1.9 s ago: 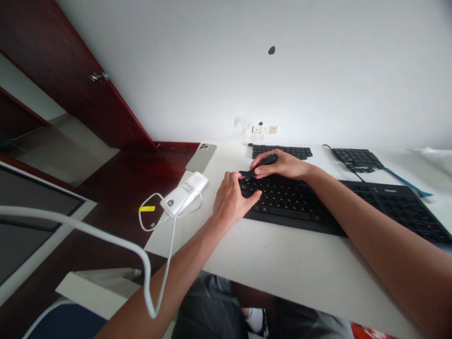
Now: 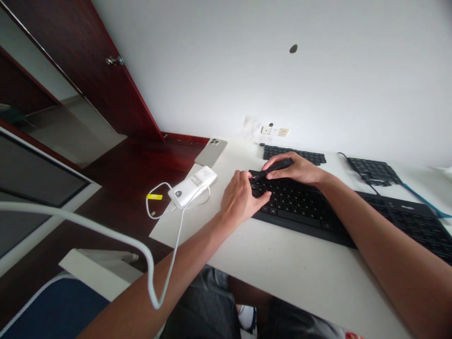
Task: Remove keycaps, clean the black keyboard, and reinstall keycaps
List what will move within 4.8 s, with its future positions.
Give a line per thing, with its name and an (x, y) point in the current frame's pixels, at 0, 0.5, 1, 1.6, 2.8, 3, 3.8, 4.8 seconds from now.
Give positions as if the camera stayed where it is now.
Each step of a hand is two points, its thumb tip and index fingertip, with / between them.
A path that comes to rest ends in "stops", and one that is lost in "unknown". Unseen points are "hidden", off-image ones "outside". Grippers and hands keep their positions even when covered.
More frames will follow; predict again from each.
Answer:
black keycap puller tool: (275, 167) (271, 167) (269, 163) (268, 163) (268, 160) (266, 160) (276, 156) (266, 160)
left hand: (267, 192)/(254, 179) (266, 193)/(253, 179) (266, 192)/(254, 180) (266, 191)/(255, 176) (265, 191)/(257, 175) (265, 191)/(256, 174) (264, 182)/(262, 176) (243, 180)/(252, 178)
right hand: (267, 178)/(263, 171) (260, 177)/(257, 172) (258, 175)/(255, 171) (259, 176)/(260, 172) (257, 165)/(267, 164) (257, 164)/(266, 161) (268, 159)/(269, 153) (259, 171)/(259, 168)

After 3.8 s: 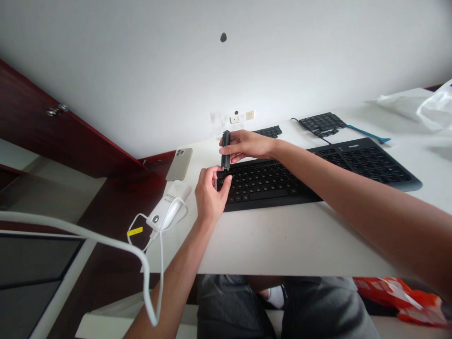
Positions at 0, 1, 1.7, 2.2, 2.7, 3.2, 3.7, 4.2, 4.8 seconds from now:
black keycap puller tool: (226, 149) (220, 155) (225, 152) (227, 152) (233, 154) (236, 153) (238, 154) stops
left hand: (227, 176)/(223, 171) (211, 181)/(219, 176) (215, 180)/(222, 175) (221, 176)/(221, 175) (217, 176)/(222, 174) stops
right hand: (219, 155)/(221, 148) (217, 168)/(218, 165) (224, 164)/(222, 161) (223, 168)/(224, 163) (227, 161)/(227, 156) (232, 159)/(227, 155) (236, 163)/(230, 160) stops

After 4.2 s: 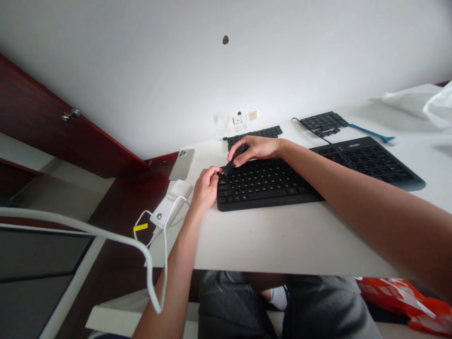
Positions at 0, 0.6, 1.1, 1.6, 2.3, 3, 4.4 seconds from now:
black keycap puller tool: (236, 157) (236, 157) (234, 157) (219, 159) (213, 161) (211, 163) (210, 167)
right hand: (236, 165)/(229, 161) (237, 165)/(231, 160) (233, 167)/(229, 163) (219, 171)/(217, 167) (214, 171)/(218, 168) (214, 171)/(217, 166) (215, 175)/(213, 168)

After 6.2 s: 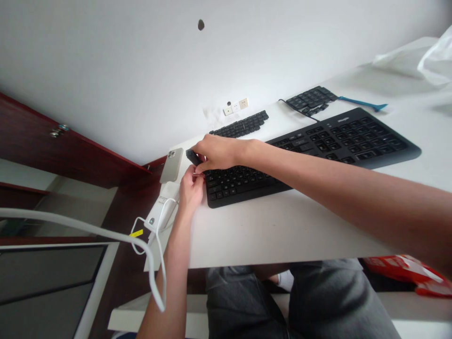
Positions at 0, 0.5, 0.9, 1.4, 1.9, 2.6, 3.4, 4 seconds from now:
left hand: (202, 176)/(204, 172) (204, 174)/(205, 171) (202, 175)/(205, 171) (203, 175)/(204, 176) (177, 155)/(186, 142) (191, 147)/(196, 150) (190, 149)/(194, 154) (188, 149)/(188, 150)

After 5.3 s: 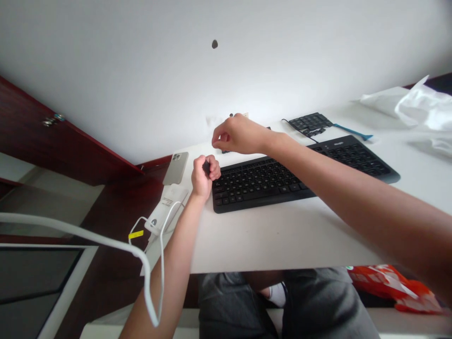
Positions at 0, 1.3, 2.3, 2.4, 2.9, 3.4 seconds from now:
left hand: (203, 151)/(212, 170) (188, 146)/(213, 162) (189, 152)/(206, 166) (189, 152)/(207, 166) (198, 155)/(205, 168) (211, 188)/(211, 185)
right hand: (218, 144)/(216, 146) (207, 169)/(199, 161) (208, 175)/(218, 172) (208, 177)/(216, 175) (207, 177)/(217, 174) (203, 178)/(211, 176)

